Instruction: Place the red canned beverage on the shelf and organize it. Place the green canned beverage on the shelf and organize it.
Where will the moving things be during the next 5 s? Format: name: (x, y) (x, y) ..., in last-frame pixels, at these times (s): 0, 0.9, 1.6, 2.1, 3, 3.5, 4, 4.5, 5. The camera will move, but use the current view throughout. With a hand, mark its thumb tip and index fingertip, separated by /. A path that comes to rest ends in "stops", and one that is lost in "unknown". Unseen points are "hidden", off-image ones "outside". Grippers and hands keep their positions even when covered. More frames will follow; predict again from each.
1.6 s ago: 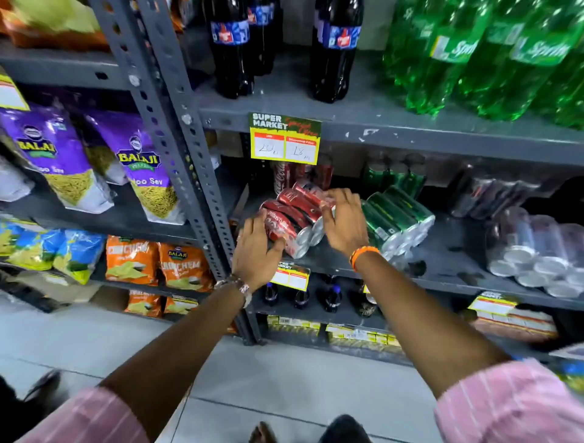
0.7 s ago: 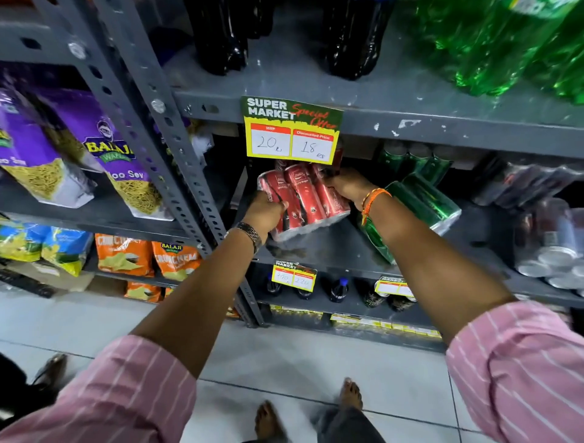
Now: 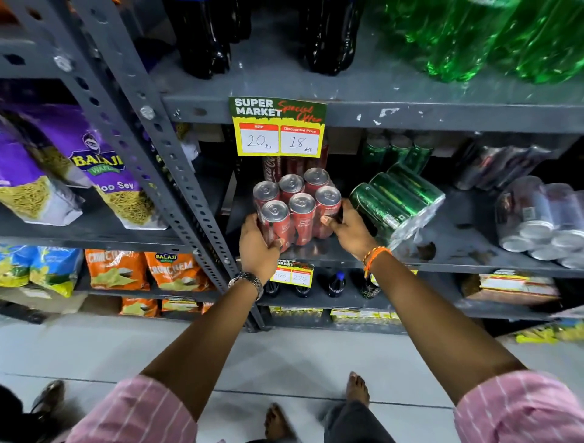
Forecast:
red Coca-Cola can six-pack: (297, 207) (294, 206) (293, 211) (293, 210) (289, 210) (283, 211) stops
green Sprite can six-pack: (397, 206) (397, 206) (397, 206) (397, 206) (401, 206) (398, 207) (405, 206) (416, 206) (422, 213)
left hand: (280, 244)/(264, 220) (271, 198)/(273, 202) (294, 164)/(297, 168) (269, 173)/(270, 178) (293, 233)/(278, 204) (389, 209)/(390, 203) (395, 203)/(386, 203) (404, 229)/(386, 209) (401, 191)/(381, 178)
right hand: (322, 219)/(330, 204) (319, 203)/(323, 184) (300, 223)/(314, 212) (327, 209)/(330, 200) (357, 178)/(353, 172) (411, 173)/(423, 175) (416, 184)/(419, 177) (442, 224)/(457, 205) (455, 220)/(468, 208)

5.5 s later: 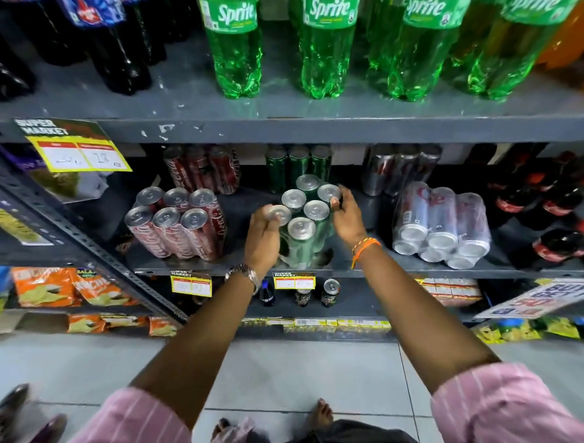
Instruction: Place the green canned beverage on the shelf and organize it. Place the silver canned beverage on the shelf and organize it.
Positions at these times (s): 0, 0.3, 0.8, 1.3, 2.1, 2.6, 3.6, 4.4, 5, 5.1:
silver Diet Coke can six-pack: (442, 225) (442, 225) (442, 225) (442, 225) (442, 225) (436, 225) (414, 208) (411, 224) stops
left hand: (281, 218)/(283, 215) (280, 196)/(282, 191) (303, 194)/(308, 177) (265, 198)/(273, 204) (273, 198)/(271, 187) (430, 214)/(413, 202) (423, 185)/(416, 185) (413, 185)/(398, 168) (432, 206)/(383, 205) (440, 202)/(384, 210)
right hand: (333, 201)/(336, 190) (334, 195)/(339, 190) (305, 235)/(321, 223) (334, 208)/(331, 195) (355, 194)/(353, 186) (486, 205)/(483, 202) (452, 216)/(473, 221) (448, 238)/(488, 228) (464, 209)/(479, 198) (467, 203)/(468, 196)

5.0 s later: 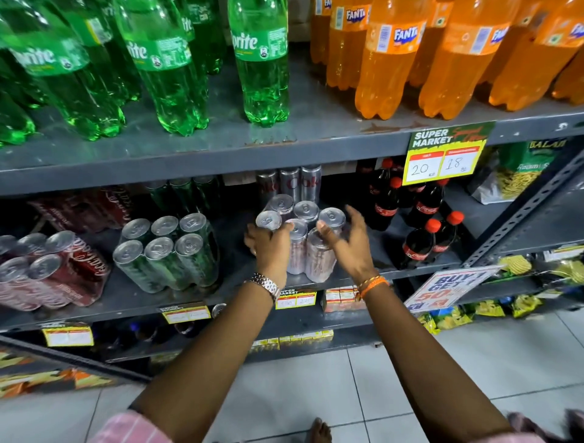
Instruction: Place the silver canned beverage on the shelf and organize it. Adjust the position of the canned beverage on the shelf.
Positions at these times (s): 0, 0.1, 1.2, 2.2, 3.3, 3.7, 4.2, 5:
left hand: (291, 224)/(255, 226) (293, 219)/(260, 230) (350, 259)/(292, 245) (290, 255)/(276, 235) (278, 258)/(270, 252) (277, 264)/(262, 247) (149, 276)/(120, 259) (139, 276)/(133, 265)
right hand: (316, 224)/(342, 209) (322, 217)/(332, 208) (306, 191)/(299, 199) (326, 242)/(333, 227) (325, 254)/(334, 238) (322, 255)/(344, 233) (190, 277)/(210, 248) (187, 273)/(203, 257)

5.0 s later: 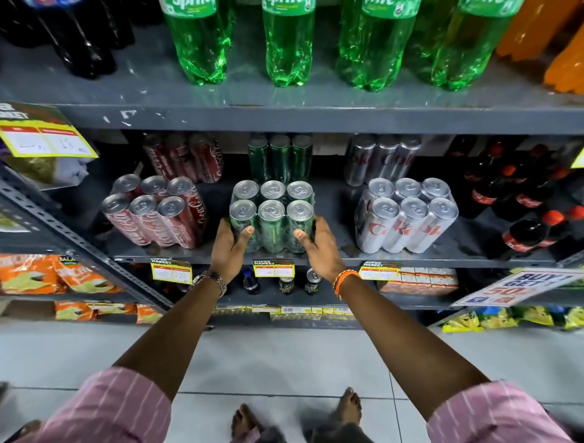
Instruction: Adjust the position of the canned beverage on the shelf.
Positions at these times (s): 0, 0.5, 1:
left hand: (250, 227)/(241, 217) (173, 250)/(158, 235) (123, 229)/(118, 219)
right hand: (296, 231)/(305, 219) (263, 235)/(273, 210) (176, 231)/(185, 217)

